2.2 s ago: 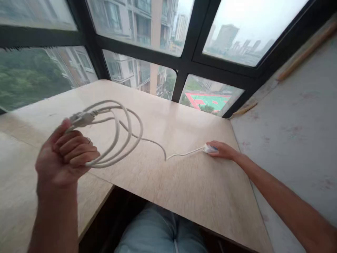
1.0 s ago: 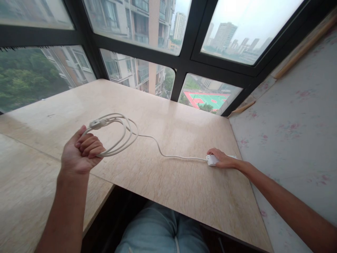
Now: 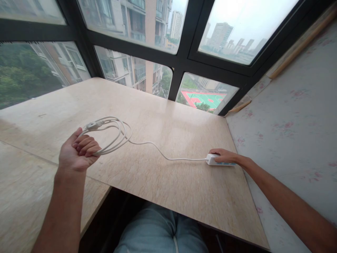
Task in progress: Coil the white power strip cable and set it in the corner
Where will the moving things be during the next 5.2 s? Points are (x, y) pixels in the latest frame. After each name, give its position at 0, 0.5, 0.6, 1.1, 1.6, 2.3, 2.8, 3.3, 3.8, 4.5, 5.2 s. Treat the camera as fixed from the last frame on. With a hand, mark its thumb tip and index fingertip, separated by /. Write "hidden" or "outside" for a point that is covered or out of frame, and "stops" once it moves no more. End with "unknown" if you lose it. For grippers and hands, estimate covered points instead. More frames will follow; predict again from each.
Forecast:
white power strip with cable: (217, 161) (213, 156) (214, 157) (217, 161) (217, 158) (217, 157) (220, 161) (225, 162) (221, 161) (224, 165) (229, 168)
left hand: (84, 130)/(73, 146) (89, 135)/(78, 152) (90, 136)/(79, 153) (92, 137)/(80, 153) (93, 136)/(82, 152) (86, 135)/(75, 154) (85, 135)/(74, 154) (103, 147)/(102, 169) (124, 179)/(133, 202) (141, 184)/(158, 180) (160, 198)/(164, 189)
right hand: (216, 161)/(210, 159) (213, 160)/(206, 150) (212, 165)/(207, 150) (212, 158)/(209, 157) (213, 149)/(209, 150) (214, 157)/(212, 153) (216, 152)/(211, 153) (209, 150)/(207, 148) (163, 167)/(162, 168) (178, 175)/(179, 177) (182, 170)/(180, 173)

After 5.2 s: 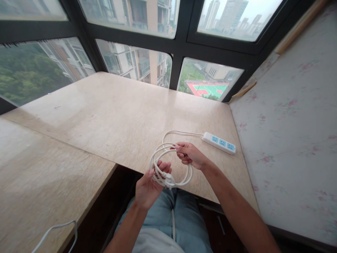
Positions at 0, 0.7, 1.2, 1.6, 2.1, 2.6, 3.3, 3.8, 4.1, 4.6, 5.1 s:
left hand: (155, 170)/(158, 162) (158, 163)/(159, 175) (145, 164)/(148, 181) (163, 166)/(169, 179) (161, 149)/(174, 153) (160, 159)/(165, 165) (148, 159)/(145, 173) (139, 153)/(136, 165) (140, 151)/(138, 163) (147, 148)/(151, 160) (154, 144)/(159, 153)
right hand: (175, 146)/(174, 150) (173, 154)/(172, 156) (181, 170)/(172, 163) (185, 165)/(184, 162) (192, 154)/(187, 152) (186, 156)/(179, 157) (169, 145)/(168, 147) (172, 151)/(171, 148) (174, 146)/(174, 148) (179, 133)/(179, 140) (178, 140)/(180, 132)

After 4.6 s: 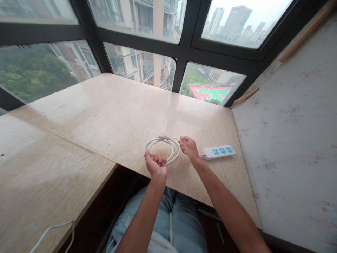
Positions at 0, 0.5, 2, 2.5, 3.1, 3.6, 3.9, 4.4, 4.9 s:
white power strip with cable: (219, 152) (218, 152) (218, 152) (215, 149) (198, 142) (205, 160) (207, 163) (213, 164) (218, 167)
left hand: (148, 149)/(151, 161) (155, 145)/(159, 155) (172, 146)/(171, 149) (165, 138)/(163, 144) (158, 136)/(157, 141) (168, 138)/(169, 144) (173, 138)/(174, 144) (183, 146)/(183, 145) (177, 134)/(187, 141)
right hand: (180, 135)/(180, 143) (179, 142)/(181, 134) (175, 140)/(179, 143) (184, 155)/(179, 148) (193, 148)/(192, 137) (199, 141)/(190, 147) (206, 143)/(192, 147) (213, 143)/(202, 146) (212, 146)/(203, 148)

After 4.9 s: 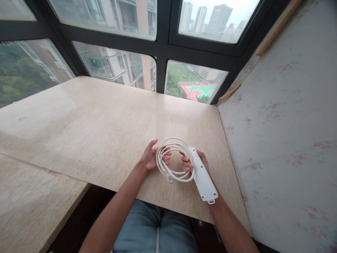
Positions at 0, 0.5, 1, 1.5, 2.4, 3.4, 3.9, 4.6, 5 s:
white power strip with cable: (203, 176) (206, 177) (208, 173) (206, 171) (219, 144) (217, 133) (215, 131) (212, 128) (216, 134)
left hand: (158, 141)/(170, 148) (173, 142)/(174, 145) (168, 137)/(166, 137) (176, 138)/(170, 146) (197, 119)/(191, 124) unknown
right hand: (196, 151)/(187, 155) (200, 151)/(184, 152) (205, 150)/(192, 149) (204, 149)/(191, 149) (208, 134)/(210, 131) (212, 122)/(213, 118) (203, 122)/(203, 117) (203, 117)/(205, 117) (203, 117)/(206, 116)

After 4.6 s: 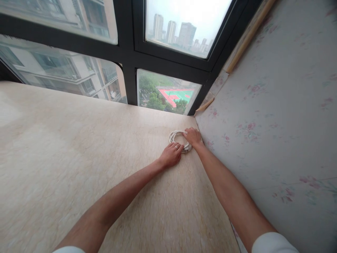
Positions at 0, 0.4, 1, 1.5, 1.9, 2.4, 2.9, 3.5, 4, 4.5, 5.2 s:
white power strip with cable: (194, 145) (199, 152) (203, 151) (204, 151) (204, 151) (202, 151) (202, 151) (200, 149) (202, 145) stops
left hand: (180, 154)/(185, 146) (180, 154)/(183, 143) (177, 154)/(182, 146) (180, 154)/(183, 147) (175, 149)/(180, 149) (177, 147)/(179, 147) (177, 147)/(179, 146) (184, 154)/(178, 142) (188, 148)/(183, 138) (178, 151)/(179, 144) (135, 194)/(129, 201)
right hand: (183, 133)/(185, 133) (183, 134)/(186, 131) (187, 147)/(183, 144) (189, 146)/(183, 144) (190, 148)/(184, 147) (189, 154)/(184, 155) (191, 156)/(190, 146) (203, 162)/(203, 153) (201, 155)/(201, 148) (197, 157)/(192, 155) (154, 214)/(148, 222)

